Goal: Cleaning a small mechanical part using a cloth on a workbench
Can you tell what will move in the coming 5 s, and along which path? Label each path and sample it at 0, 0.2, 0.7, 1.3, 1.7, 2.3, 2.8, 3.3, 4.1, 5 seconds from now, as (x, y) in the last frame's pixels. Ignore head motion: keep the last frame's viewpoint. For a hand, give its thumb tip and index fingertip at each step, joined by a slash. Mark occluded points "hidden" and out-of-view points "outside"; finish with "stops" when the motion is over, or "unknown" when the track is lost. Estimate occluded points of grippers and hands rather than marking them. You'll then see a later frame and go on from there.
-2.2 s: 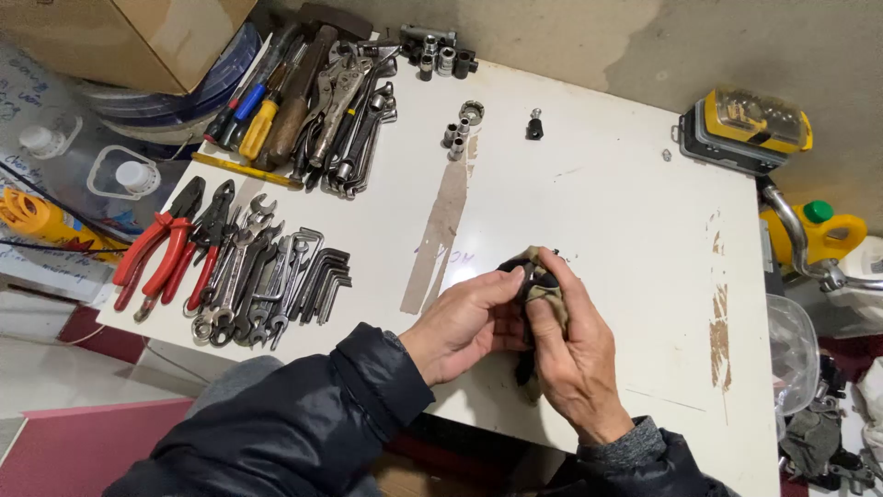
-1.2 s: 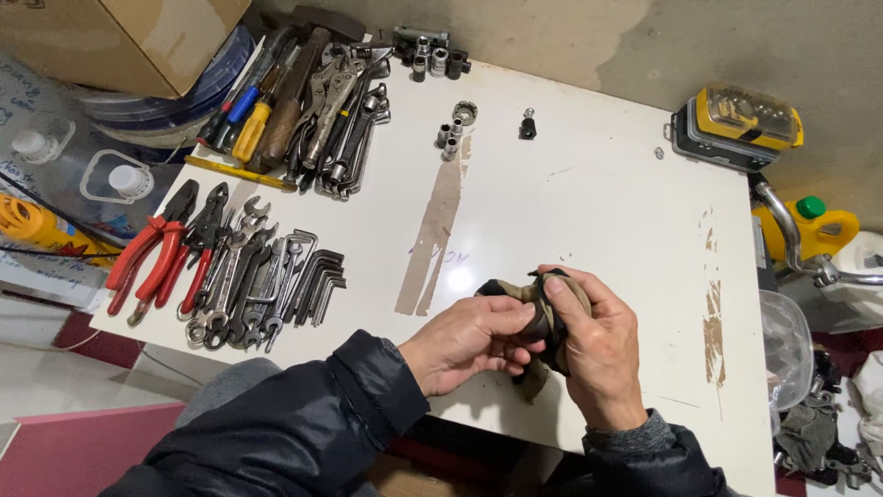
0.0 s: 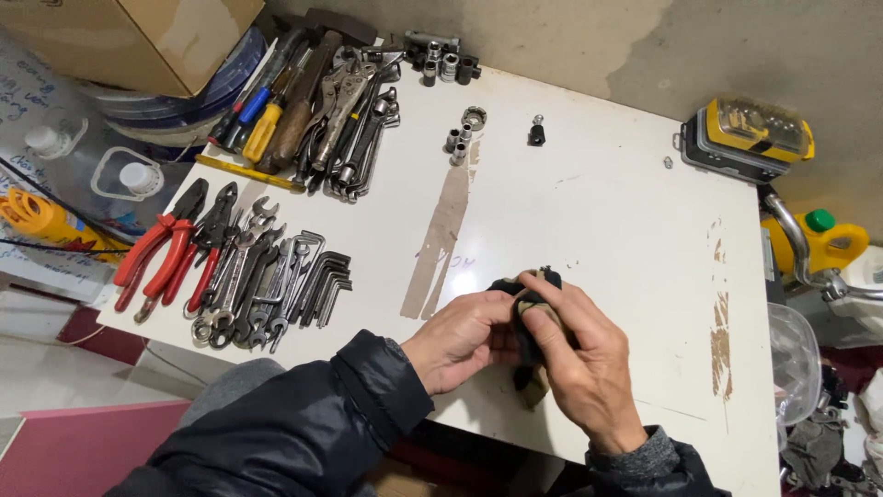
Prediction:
khaki and black cloth: (531, 320) (549, 324) (545, 324) (536, 327) (525, 318) (533, 316) (555, 323) (562, 325) (532, 319) (537, 333)
small round dark metal part: (535, 315) (534, 313) (533, 319) hidden hidden (520, 292) (538, 308) (540, 308) (523, 290) (524, 317)
left hand: (527, 309)/(518, 311) (537, 304)/(534, 319) (535, 310)/(528, 325) (528, 312)/(517, 319) (520, 303)/(532, 300) (522, 283)/(521, 302) (537, 296)/(536, 317) (535, 296)/(542, 311) (521, 280)/(517, 304) (530, 299)/(535, 323)
right hand: (533, 313)/(524, 278) (570, 288)/(554, 267) (555, 296)/(543, 275) (541, 308)/(532, 282) (523, 319)/(514, 275) (525, 321)/(526, 269) (578, 295)/(562, 267) (594, 284)/(591, 255) (547, 310)/(558, 261) (537, 314)/(531, 281)

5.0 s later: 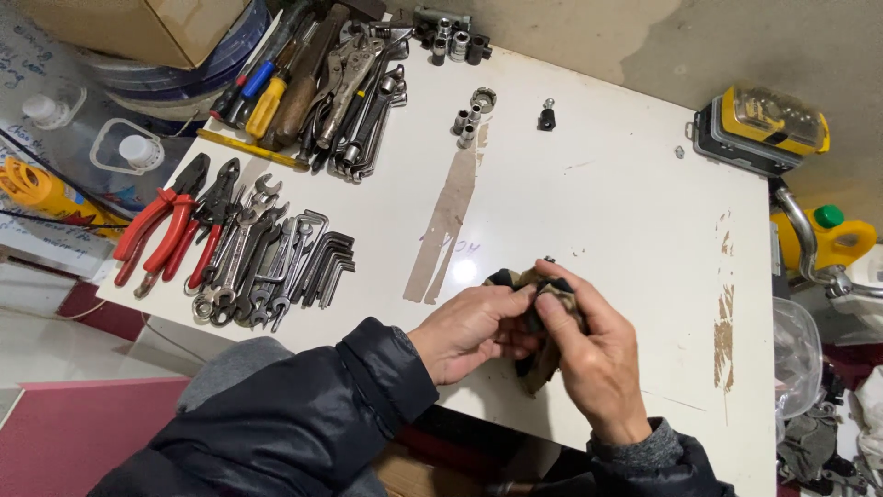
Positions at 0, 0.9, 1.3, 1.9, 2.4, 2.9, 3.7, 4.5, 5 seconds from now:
khaki and black cloth: (544, 320) (561, 316) (532, 306) (531, 296) (567, 319) (527, 298) (567, 316) (535, 301) (571, 327)
small round dark metal part: (530, 304) (545, 313) (545, 310) (545, 306) (545, 302) (535, 291) (519, 272) (533, 288) (542, 299)
left hand: (537, 286)/(541, 310) (548, 298)/(546, 319) (521, 305)/(525, 299) (524, 296)/(523, 298) (543, 290)/(550, 304) (524, 288)/(522, 296) (517, 261)/(528, 274) (533, 269)/(526, 297) (541, 287)/(544, 307)
right hand: (544, 300)/(539, 267) (575, 281)/(565, 253) (529, 307)/(516, 277) (526, 312)/(514, 276) (604, 271)/(595, 248) (531, 318)/(536, 256) (618, 273)/(623, 254) (518, 312)/(532, 259) (613, 268)/(570, 273)

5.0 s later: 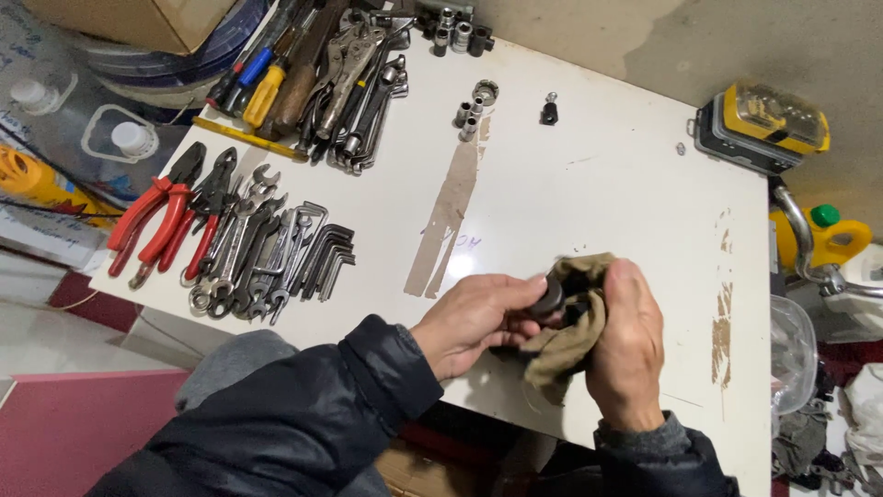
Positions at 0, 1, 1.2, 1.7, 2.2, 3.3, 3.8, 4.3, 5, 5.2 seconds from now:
khaki and black cloth: (575, 323) (586, 300) (545, 284) (559, 288) (557, 294) (552, 306) (547, 312) (555, 312) (563, 319) (539, 294)
left hand: (546, 282)/(548, 303) (540, 274)/(529, 284) (528, 260)/(538, 278) (537, 269)/(548, 284) (539, 277)/(554, 292) (528, 292)/(545, 274) (529, 296)/(538, 279) (537, 296)/(549, 277) (551, 297)/(563, 277) (517, 292)/(535, 288)
right hand: (619, 264)/(575, 269) (666, 254)/(623, 250) (543, 310)/(561, 244) (573, 282)/(577, 242) (572, 285)/(572, 252) (584, 258)/(544, 246) (570, 257)/(536, 247) (577, 266)/(552, 252) (590, 256)/(549, 244) (550, 277)/(546, 246)

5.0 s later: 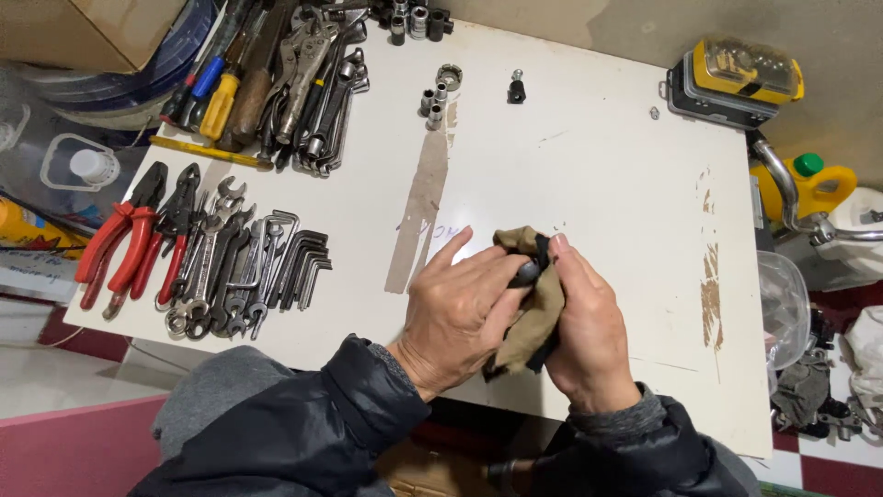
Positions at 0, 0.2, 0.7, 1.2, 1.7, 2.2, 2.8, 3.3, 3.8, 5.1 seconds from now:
khaki and black cloth: (538, 304) (509, 281) (530, 302) (528, 309) (530, 312) (533, 301) (541, 301) (529, 307) (528, 310) (532, 317)
small round dark metal part: (524, 273) (522, 275) (516, 279) (518, 277) (522, 281) (524, 282) (529, 283) (521, 285) (520, 291) (524, 296)
left hand: (523, 283)/(533, 261) (492, 281)/(509, 274) (512, 288)/(523, 262) (514, 287)/(523, 266) (519, 289)/(530, 267) (515, 292)/(529, 270) (527, 292)/(535, 270) (513, 295)/(528, 273) (513, 296)/(528, 277) (517, 298)/(531, 280)
right hand: (559, 236)/(518, 228) (518, 263)/(512, 232) (552, 238)/(522, 239) (550, 243)/(511, 242) (554, 241)/(511, 241) (558, 239)/(514, 237) (562, 234)/(518, 238) (554, 238)/(507, 233) (556, 246)/(510, 248) (554, 247)/(515, 258)

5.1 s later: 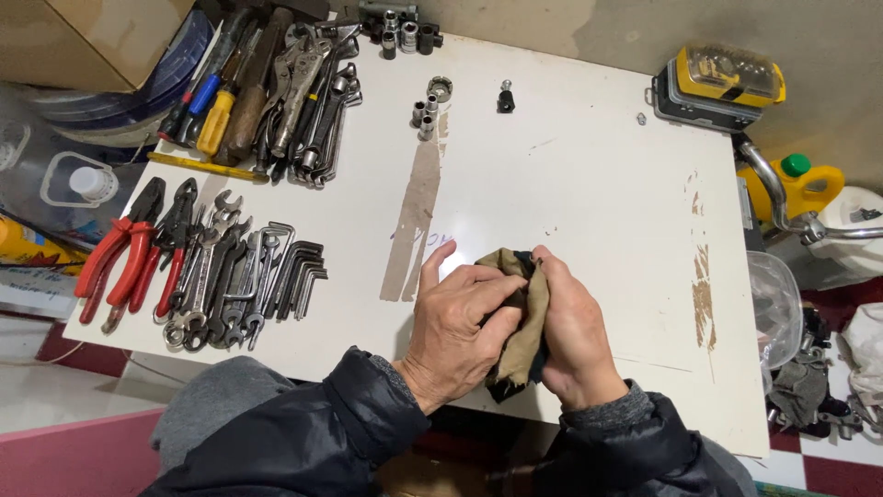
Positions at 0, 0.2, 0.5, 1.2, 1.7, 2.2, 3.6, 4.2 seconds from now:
khaki and black cloth: (526, 320) (514, 303) (520, 308) (522, 308) (517, 301) (561, 262) (494, 284) (513, 291)
small round dark metal part: (516, 300) (492, 316) hidden hidden hidden (495, 259) hidden hidden
left hand: (509, 302)/(523, 284) (502, 308)/(521, 297) (504, 304)/(518, 291) (504, 307)/(525, 288) (499, 309)/(512, 314) (489, 243)/(504, 253) (498, 266)/(499, 280) (512, 291)/(517, 287)
right hand: (545, 251)/(508, 263) (538, 247)/(511, 258) (535, 247)/(498, 262) (539, 246)/(503, 264) (540, 245)/(518, 255) (616, 229)/(579, 213) (501, 294)/(494, 262) (539, 303)/(525, 257)

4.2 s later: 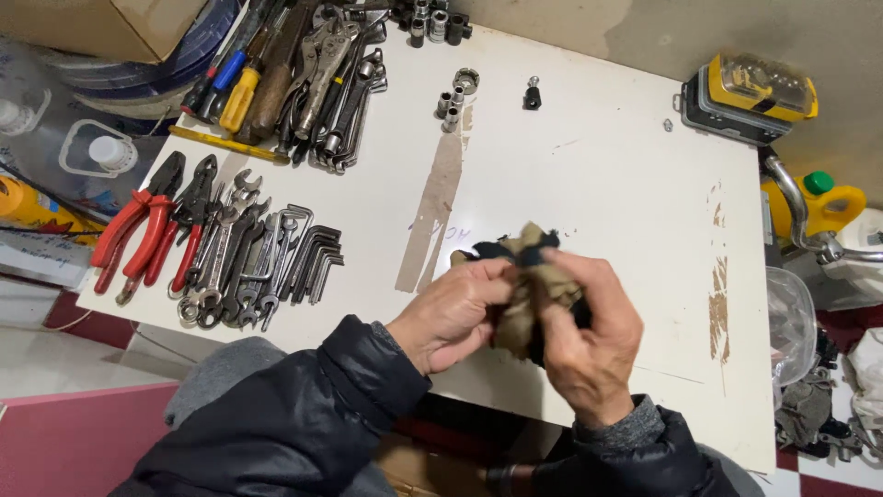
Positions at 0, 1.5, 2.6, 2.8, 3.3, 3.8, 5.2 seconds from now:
khaki and black cloth: (534, 290) (559, 280) (549, 286) (547, 293) (542, 286) (549, 289) (538, 295)
small round dark metal part: hidden (533, 264) (528, 281) hidden hidden hidden (510, 268)
left hand: (531, 290)/(536, 287) (521, 258)/(522, 277) (531, 277)/(525, 292) (534, 280)/(551, 276) (529, 287)/(538, 267) (527, 268)/(535, 277) (505, 241)/(523, 261)
right hand: (560, 304)/(549, 256) (586, 274)/(578, 257) (572, 268)/(571, 243) (557, 279)/(558, 247) (554, 302)/(543, 250) (567, 294)/(553, 245) (548, 293)/(540, 250)

